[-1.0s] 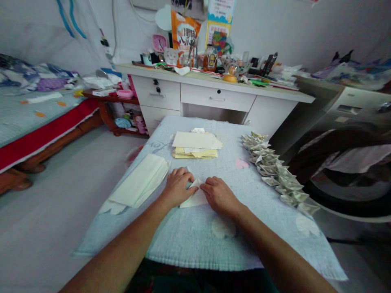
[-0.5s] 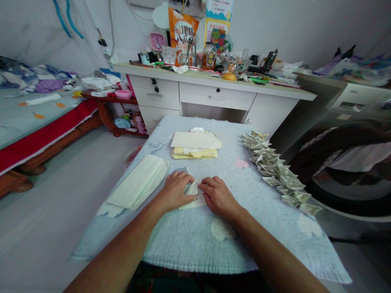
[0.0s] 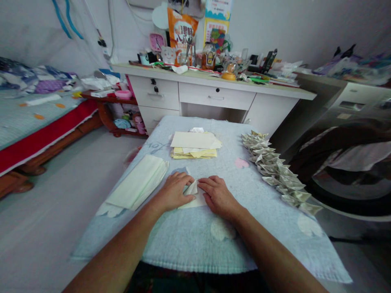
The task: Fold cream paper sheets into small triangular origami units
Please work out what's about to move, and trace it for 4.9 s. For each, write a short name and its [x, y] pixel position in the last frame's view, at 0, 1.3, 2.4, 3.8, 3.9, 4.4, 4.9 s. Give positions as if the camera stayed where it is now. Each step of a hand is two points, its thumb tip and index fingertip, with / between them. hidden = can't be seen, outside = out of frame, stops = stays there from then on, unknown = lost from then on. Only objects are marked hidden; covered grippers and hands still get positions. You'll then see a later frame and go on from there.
left hand: [192, 196]/[194, 185] [188, 194]/[194, 191] [187, 192]/[196, 184] [189, 195]/[191, 196] [189, 195]/[192, 194] stops

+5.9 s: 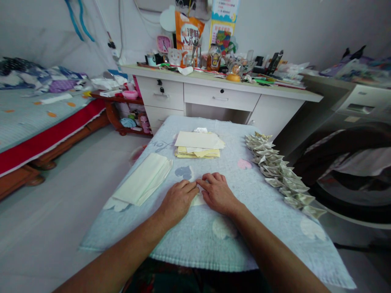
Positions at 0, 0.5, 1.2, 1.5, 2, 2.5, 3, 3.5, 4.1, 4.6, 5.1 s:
left hand: [195, 195]/[199, 192] [194, 196]/[199, 193] [178, 209]/[188, 203] [194, 196]/[199, 194] [197, 193]/[203, 191] [195, 193]/[203, 186] [196, 192]/[203, 188] [195, 193]/[202, 188] [199, 203]/[202, 193] stops
right hand: [203, 192]/[195, 182] [203, 193]/[197, 181] [202, 193]/[197, 180] [204, 193]/[197, 178] [205, 195]/[201, 181] [205, 196]/[201, 183] [207, 197]/[205, 190] [222, 204]/[221, 202] [208, 204]/[204, 192] stops

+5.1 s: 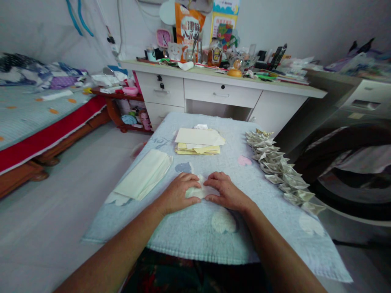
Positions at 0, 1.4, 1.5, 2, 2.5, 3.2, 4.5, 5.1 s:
left hand: [200, 201]/[202, 190] [195, 193]/[196, 193] [195, 192]/[195, 194] [198, 191]/[197, 193] [195, 186]/[190, 190] [192, 185]/[187, 187] [182, 199]/[191, 193] [194, 190]/[188, 193]
right hand: [205, 200]/[203, 186] [209, 189]/[208, 193] [209, 189]/[208, 193] [205, 189]/[206, 191] [210, 186]/[211, 188] [211, 185]/[215, 186] [208, 187]/[214, 178] [214, 187]/[215, 180]

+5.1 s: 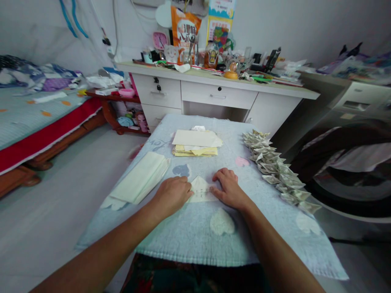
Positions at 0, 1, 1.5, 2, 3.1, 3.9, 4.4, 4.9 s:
small cream origami paper: [200, 190] [203, 171] [204, 177] stops
left hand: [192, 192]/[186, 196] [201, 176]/[202, 168] [200, 181]/[199, 169] [194, 191]/[197, 190] [194, 184]/[191, 186] [193, 183]/[189, 185] [192, 183]/[187, 184] [190, 183]/[203, 175]
right hand: [212, 188]/[213, 181] [205, 183]/[207, 181] [221, 183]/[216, 178] [220, 187]/[213, 186] [221, 182]/[219, 182] [217, 178]/[219, 182] stops

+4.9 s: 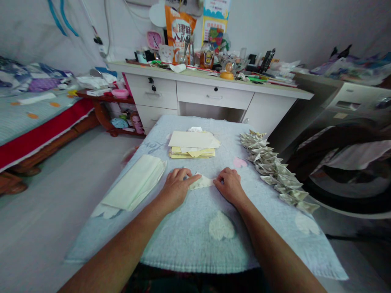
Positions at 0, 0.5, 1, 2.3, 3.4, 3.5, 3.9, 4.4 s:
small cream origami paper: [200, 181] [199, 179] [196, 182] [198, 182] [199, 181] [199, 181] [195, 178] [197, 173]
left hand: [187, 186]/[200, 177] [196, 192]/[203, 190] [189, 187]/[189, 188] [186, 189]/[187, 190] [196, 188]/[200, 183] [196, 188]/[199, 184] [194, 180]/[190, 168] [198, 184]/[197, 166]
right hand: [215, 180]/[217, 184] [209, 185]/[204, 185] [202, 186]/[202, 186] [207, 184]/[214, 182] [203, 189]/[201, 181] [202, 187]/[202, 182] [204, 176]/[205, 181] [202, 179]/[202, 180]

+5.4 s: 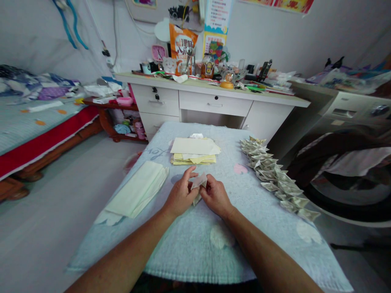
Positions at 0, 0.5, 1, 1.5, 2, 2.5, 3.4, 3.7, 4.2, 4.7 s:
small cream origami paper: [199, 185] [198, 188] [200, 188] [202, 196] [204, 196] [203, 195] [204, 198] [204, 197] [201, 193] [201, 190]
left hand: [197, 188]/[196, 168] [197, 187]/[200, 174] [198, 192]/[202, 178] [200, 181]/[203, 184] [200, 184]/[200, 187] [199, 180]/[198, 187] [202, 187]/[196, 190] [201, 186]/[196, 188] [198, 184]/[197, 185] [197, 182]/[197, 177]
right hand: [203, 189]/[201, 187] [205, 189]/[203, 185] [204, 188]/[204, 183] [198, 192]/[197, 186] [199, 191]/[202, 189] [202, 191]/[204, 190] [201, 191]/[205, 190] [202, 190]/[206, 191] [211, 187]/[205, 187] [204, 183]/[206, 189]

